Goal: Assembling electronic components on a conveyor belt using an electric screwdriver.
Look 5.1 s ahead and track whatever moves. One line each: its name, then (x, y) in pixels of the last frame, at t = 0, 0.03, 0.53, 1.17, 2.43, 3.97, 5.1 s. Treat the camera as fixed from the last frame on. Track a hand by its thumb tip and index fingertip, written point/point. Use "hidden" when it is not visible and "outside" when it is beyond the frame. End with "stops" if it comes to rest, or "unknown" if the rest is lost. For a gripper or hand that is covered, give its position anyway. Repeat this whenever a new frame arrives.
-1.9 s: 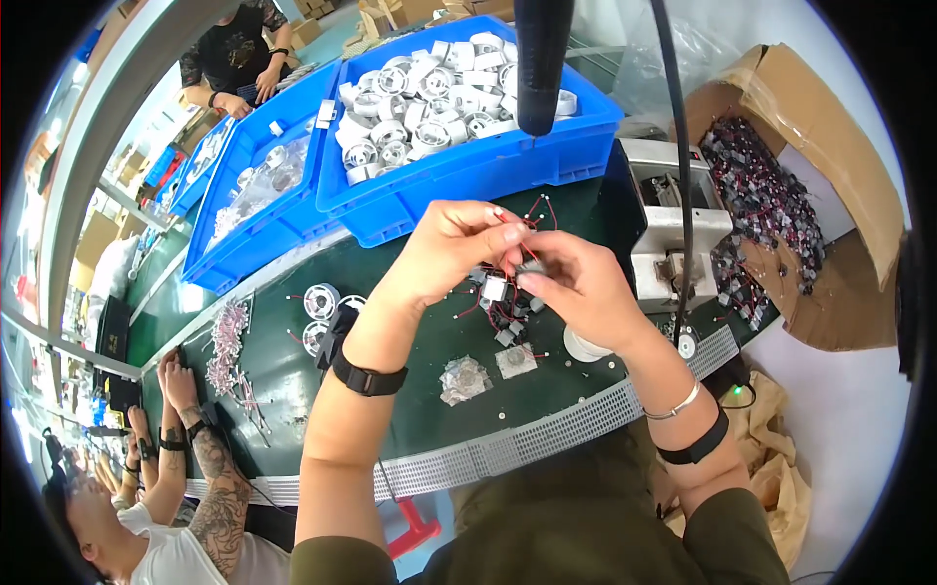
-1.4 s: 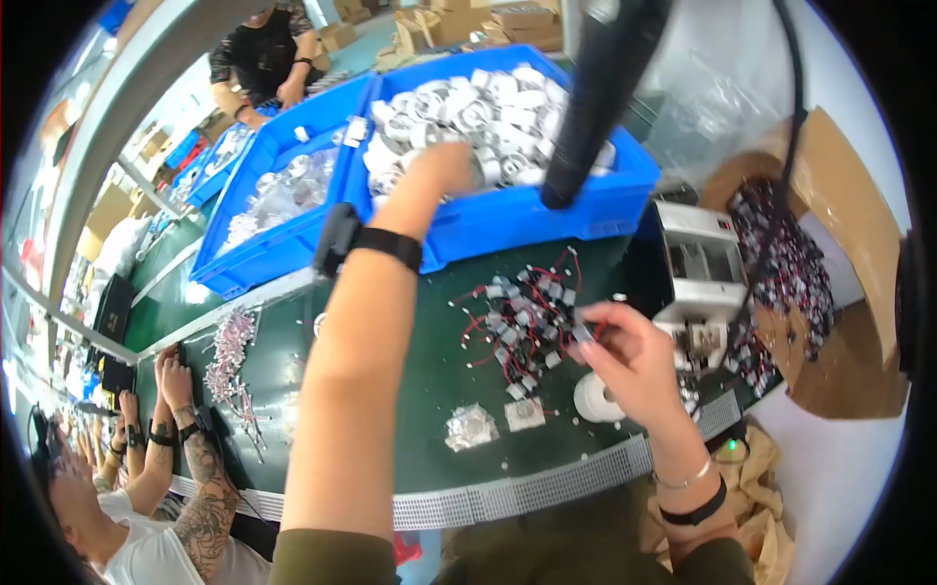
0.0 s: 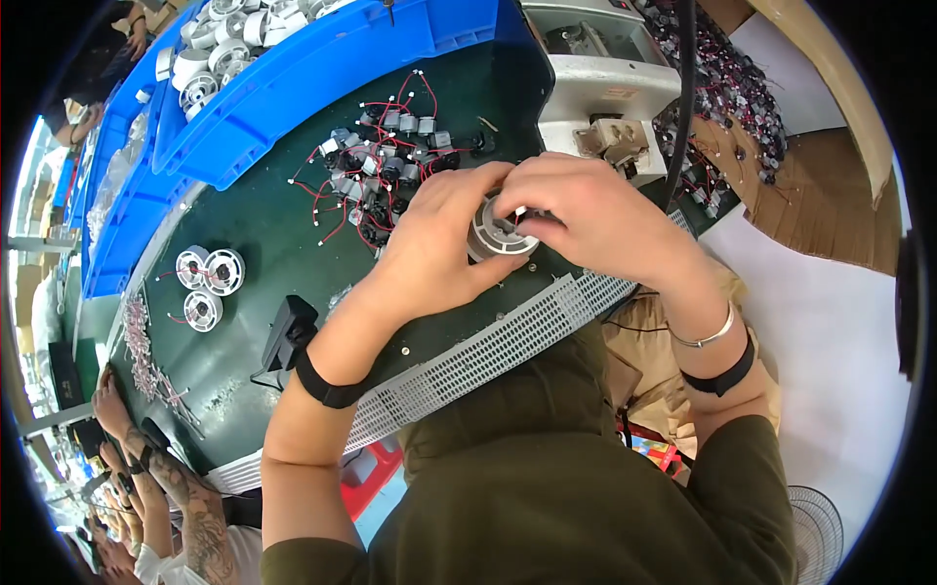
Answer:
black electric screwdriver: outside outside outside (743, 48) (744, 112) (669, 89) (761, 98)
left hand: (515, 255)/(507, 166) (515, 254)/(509, 165) (525, 262)/(516, 206) (519, 258)/(511, 219) unknown
right hand: (522, 230)/(508, 206) (521, 229)/(507, 206) (480, 58)/outside outside (703, 62)/(712, 24) (569, 45)/outside (740, 64)/outside

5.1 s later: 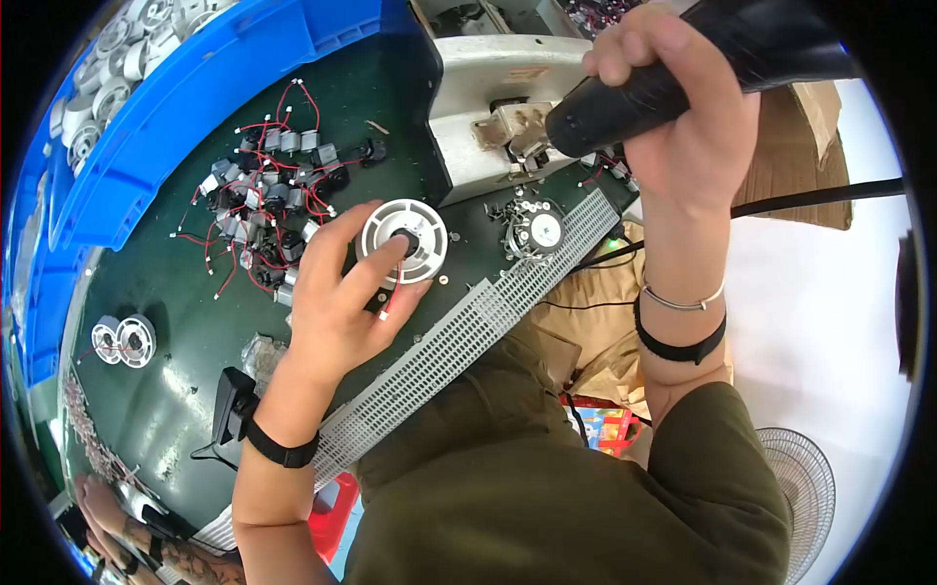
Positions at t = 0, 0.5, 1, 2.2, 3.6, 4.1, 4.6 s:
black electric screwdriver: (695, 66) (677, 76) (671, 91) (526, 86) hidden (573, 85) (541, 83)
left hand: (414, 285)/(401, 243) (412, 283)/(401, 242) (411, 284)/(397, 243) (427, 277)/(413, 240) (412, 234)/(397, 220) (417, 229)/(396, 221) (357, 236)/(351, 208)
right hand: (690, 32)/outside (627, 27)/outside (642, 72)/(627, 59) outside unknown

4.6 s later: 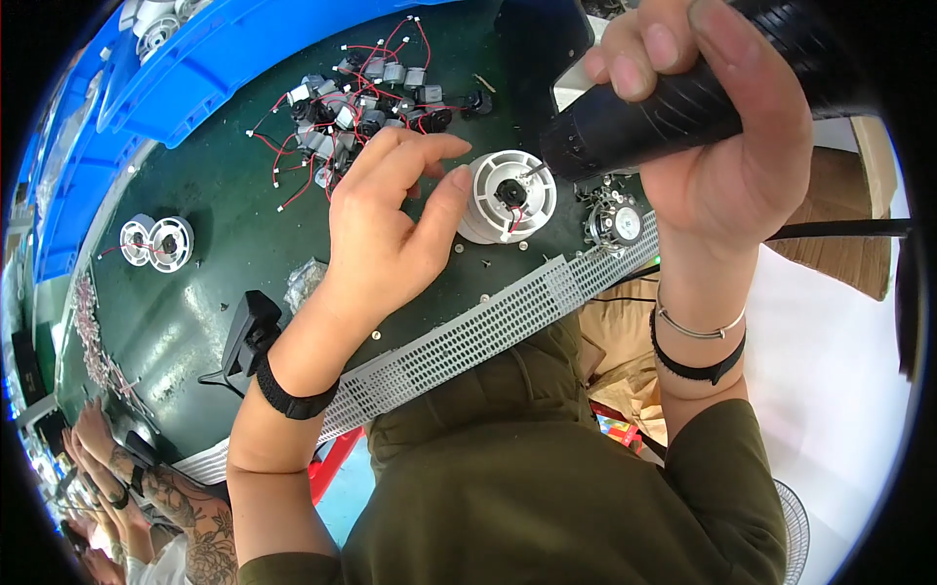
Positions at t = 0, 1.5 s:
black electric screwdriver: (710, 91) (704, 67)
left hand: (461, 179)/(462, 149) (519, 244)/(510, 187)
right hand: outside (616, 72)/outside

